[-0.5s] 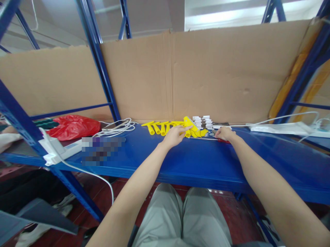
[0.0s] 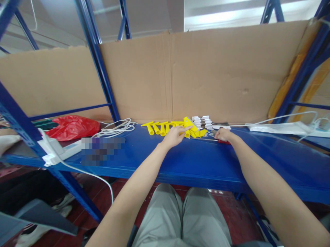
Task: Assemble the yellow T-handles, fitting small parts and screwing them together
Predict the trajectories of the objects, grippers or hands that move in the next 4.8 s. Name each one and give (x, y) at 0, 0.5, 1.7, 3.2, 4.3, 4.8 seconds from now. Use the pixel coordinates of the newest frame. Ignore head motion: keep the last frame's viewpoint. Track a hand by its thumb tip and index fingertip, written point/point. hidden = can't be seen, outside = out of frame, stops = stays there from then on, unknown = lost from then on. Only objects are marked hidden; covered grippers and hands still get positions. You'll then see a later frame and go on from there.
yellow plastic T-handle: (190, 125) (190, 123) (181, 142) (180, 143) (179, 141) (174, 136)
left hand: (184, 133)/(192, 126) (184, 131)/(191, 124) (191, 133)/(187, 124) (191, 134)/(192, 126) (189, 133)/(190, 122) (181, 125)/(176, 116)
right hand: (212, 138)/(215, 138) (215, 133)/(215, 133) (196, 125)/(197, 126) (191, 125)/(194, 125) (191, 126)/(190, 126) (209, 137)/(211, 135)

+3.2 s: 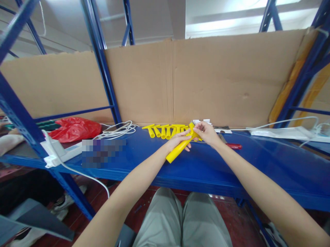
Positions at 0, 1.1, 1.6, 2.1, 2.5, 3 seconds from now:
yellow plastic T-handle: (180, 146) (180, 144) (175, 139) stops
red-handled screwdriver: (230, 145) (230, 145) (230, 145) (226, 145) (223, 145) (222, 131)
left hand: (192, 138)/(193, 130) (190, 136)/(191, 126) (182, 128)/(177, 119) (181, 128)/(176, 119) (180, 127)/(175, 120) (180, 129)/(176, 122)
right hand: (192, 128)/(195, 128) (192, 130)/(191, 130) (210, 141)/(212, 138) unknown

